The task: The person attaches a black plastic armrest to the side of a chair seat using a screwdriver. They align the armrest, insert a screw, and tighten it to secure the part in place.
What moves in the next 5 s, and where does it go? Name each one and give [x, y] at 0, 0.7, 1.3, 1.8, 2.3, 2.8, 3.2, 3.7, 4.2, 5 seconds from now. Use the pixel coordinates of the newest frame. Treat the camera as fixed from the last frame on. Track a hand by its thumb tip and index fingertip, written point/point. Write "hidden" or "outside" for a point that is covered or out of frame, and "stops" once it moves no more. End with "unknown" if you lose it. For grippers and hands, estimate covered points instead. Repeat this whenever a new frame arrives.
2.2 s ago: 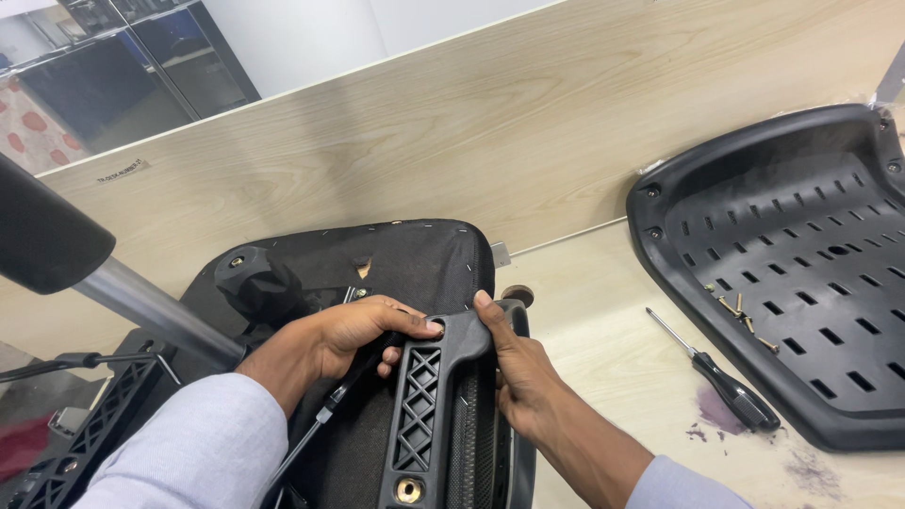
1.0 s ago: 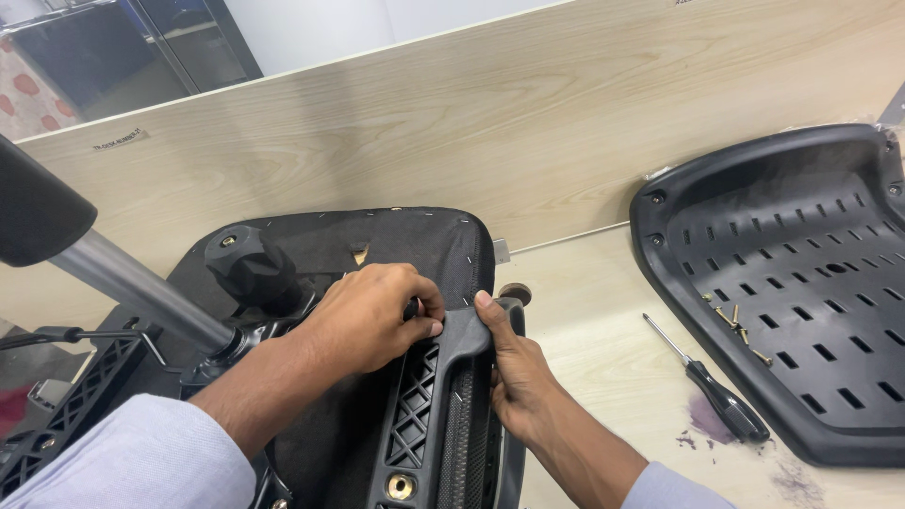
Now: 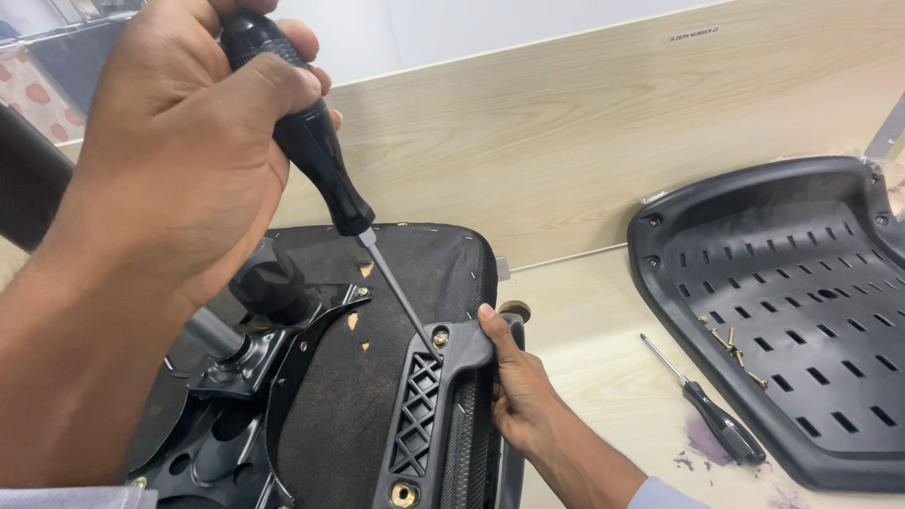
long black-handled screwdriver: [348, 212] [337, 209] [332, 212] [338, 214] [349, 205] [387, 205] [380, 199] [405, 189] [404, 190] [411, 193]
left hand: [315, 79]/[304, 11] [288, 93]/[245, 27] [282, 92]/[237, 29] [289, 99]/[252, 37] [323, 84]/[293, 24] [381, 76]/outside [417, 73]/[375, 21] [408, 70]/outside [394, 45]/outside [419, 84]/outside

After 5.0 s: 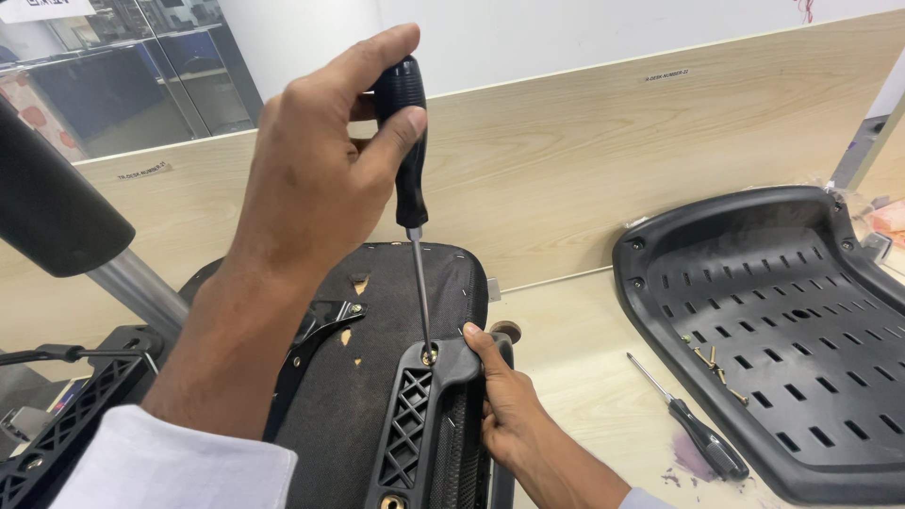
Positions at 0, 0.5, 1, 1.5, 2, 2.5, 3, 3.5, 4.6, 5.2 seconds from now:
long black-handled screwdriver: [412, 212] [404, 230] [300, 343] [411, 291] [326, 407] [339, 402] [346, 405] [332, 408] [326, 472] [336, 408]
left hand: [422, 116]/[411, 36] [415, 125]/[408, 59] [381, 228]/[388, 230] [442, 343]/[438, 330] [434, 345]/[446, 334] [437, 349]/[439, 336] [435, 340]/[435, 330] [419, 348]/[419, 339] [417, 331]/[416, 325] [431, 333]/[418, 324]
right hand: [470, 329]/[452, 362] [470, 328]/[451, 361] [472, 325]/[455, 360] [474, 324]/[459, 357] [476, 324]/[452, 348] [477, 320]/[447, 348] [466, 316]/[420, 337] [449, 304]/[429, 318] [455, 303]/[442, 317] [457, 302]/[442, 318]

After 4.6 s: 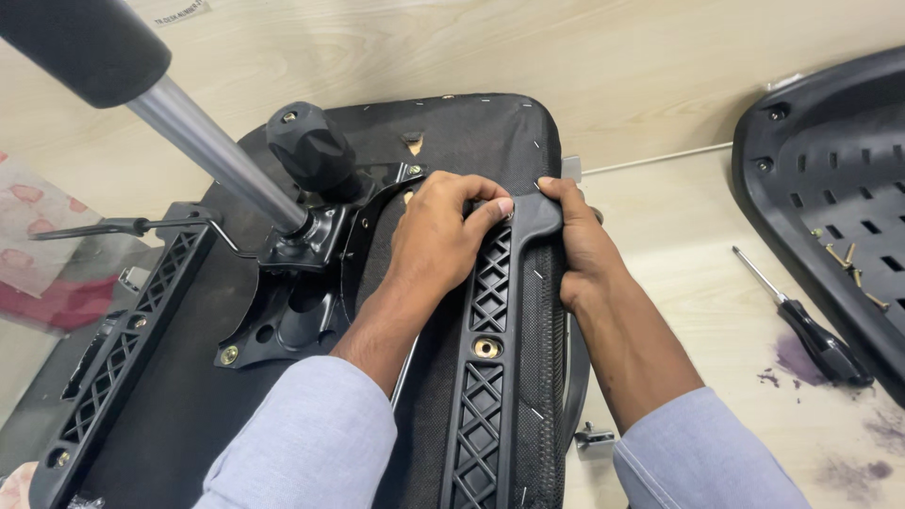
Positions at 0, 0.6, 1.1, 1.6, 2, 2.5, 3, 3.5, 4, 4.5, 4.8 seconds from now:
long black-handled screwdriver: [413, 346] [419, 285] [430, 294] [432, 286] [440, 293] [441, 286] [443, 294] [434, 300] [435, 293] [443, 287] [453, 290]
brass screw: hidden hidden hidden hidden [502, 211] [502, 208] [501, 206] [501, 203] [500, 205] [499, 209] [520, 202]
left hand: [506, 204]/[501, 201] [521, 206]/[504, 199] [519, 211]/[509, 196] [510, 207]/[508, 207] [504, 196]/[502, 202] [506, 201]/[500, 200] [515, 201]/[492, 197] [506, 202]/[499, 190] [506, 200]/[503, 188] [494, 178]/[491, 190] [502, 194]/[513, 179]
right hand: [543, 178]/[523, 199] [547, 175]/[522, 201] [547, 177]/[522, 201] [545, 178]/[516, 207] [542, 177]/[515, 202] [546, 176]/[520, 202] [542, 173]/[516, 199] [541, 173]/[514, 199] [542, 172]/[511, 198] [542, 173]/[513, 201] [620, 148]/[528, 174]

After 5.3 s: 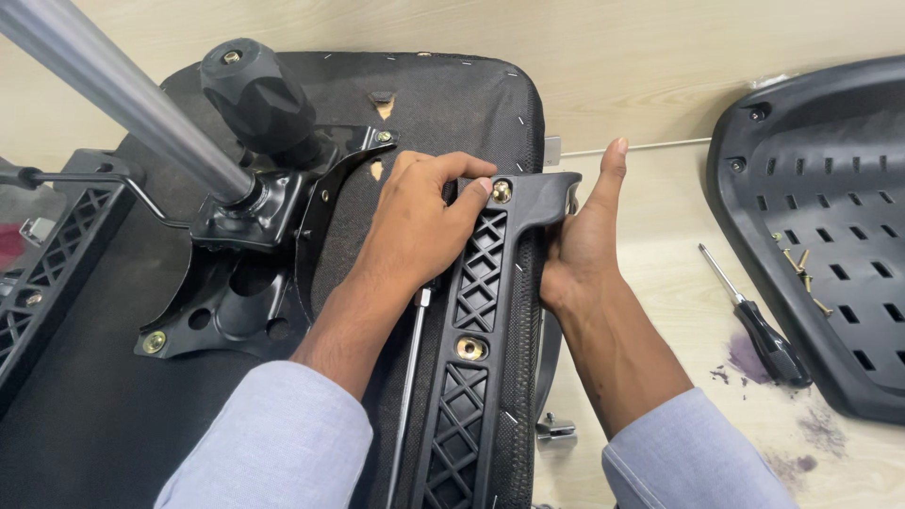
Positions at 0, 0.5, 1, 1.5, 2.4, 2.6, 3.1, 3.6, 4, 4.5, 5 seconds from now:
long black-handled screwdriver: [427, 288] [414, 289] [424, 296] [431, 290] [406, 256] [406, 254] [415, 259] [421, 263] [399, 247] [514, 204] [376, 264]
black plastic lattice armrest: [477, 315] [485, 325] [472, 332] [469, 328] [466, 327] [463, 328] [469, 324] [467, 322] [484, 332] [492, 319] [496, 311]
brass screw: [501, 191] [519, 200] [517, 215] [519, 217] [519, 224] [518, 225] [519, 224] [519, 219] [524, 222] hidden hidden
left hand: [489, 183]/[492, 163] [518, 200]/[499, 221] [512, 209]/[506, 233] [518, 210]/[509, 233] [516, 216]/[500, 234] [514, 216]/[501, 229] [513, 218]/[503, 229] [518, 217]/[510, 229] [523, 220]/[506, 221] [539, 213]/[527, 204] [541, 197]/[521, 183]
right hand: [629, 146]/[507, 178] [622, 164]/[513, 183] [618, 182]/[531, 201] [615, 188]/[543, 201] [625, 198]/[556, 209] [620, 198]/[568, 212] [621, 197]/[559, 199] [617, 201]/[554, 206] [571, 187]/[518, 214] [561, 182]/[529, 204] [560, 169]/[535, 185]

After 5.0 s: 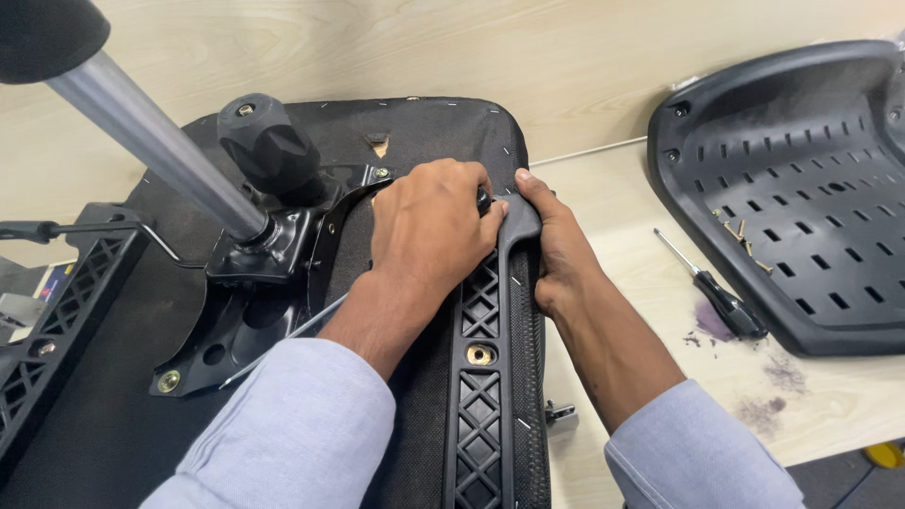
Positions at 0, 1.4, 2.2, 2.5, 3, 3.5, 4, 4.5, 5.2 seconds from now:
long black-handled screwdriver: [346, 296] [459, 191] hidden hidden hidden hidden [379, 272] [451, 186] [380, 273]
left hand: [502, 204]/[482, 192] [489, 214]/[475, 204] [500, 202]/[472, 195] [495, 205]/[487, 195] [504, 207]/[469, 200] [486, 206]/[474, 198] [486, 206]/[484, 199] [498, 218]/[464, 217] [502, 214]/[471, 213]
right hand: [522, 172]/[502, 191] [516, 169]/[498, 192] [512, 166]/[497, 195] [514, 168]/[497, 187] [513, 167]/[500, 192] [511, 167]/[496, 192] [514, 166]/[495, 191] [514, 170]/[496, 194] [525, 173]/[505, 213]

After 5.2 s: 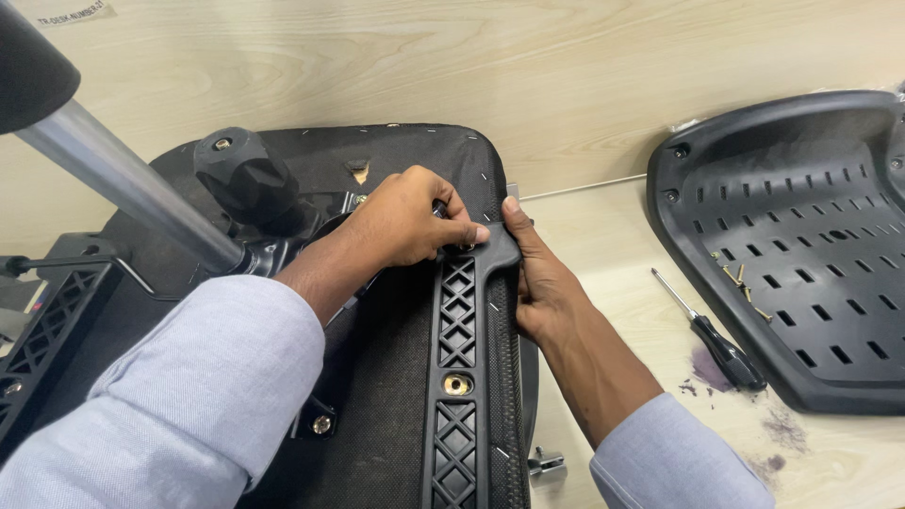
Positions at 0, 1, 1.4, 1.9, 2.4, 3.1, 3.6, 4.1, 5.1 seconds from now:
left hand: [488, 239]/[457, 235] [491, 230]/[462, 228] [481, 221]/[467, 229] [478, 234]/[460, 222] [493, 218]/[484, 209] [481, 247]/[460, 237] [478, 238]/[469, 228] [480, 220]/[464, 227] [468, 218]/[462, 217]
right hand: [511, 201]/[489, 237] [471, 259]/[461, 261] [469, 262]/[457, 268] [470, 262]/[458, 261] [472, 262]/[461, 259] [465, 263]/[457, 262] [472, 263]/[459, 256] [473, 264]/[459, 265] [474, 264]/[458, 264]

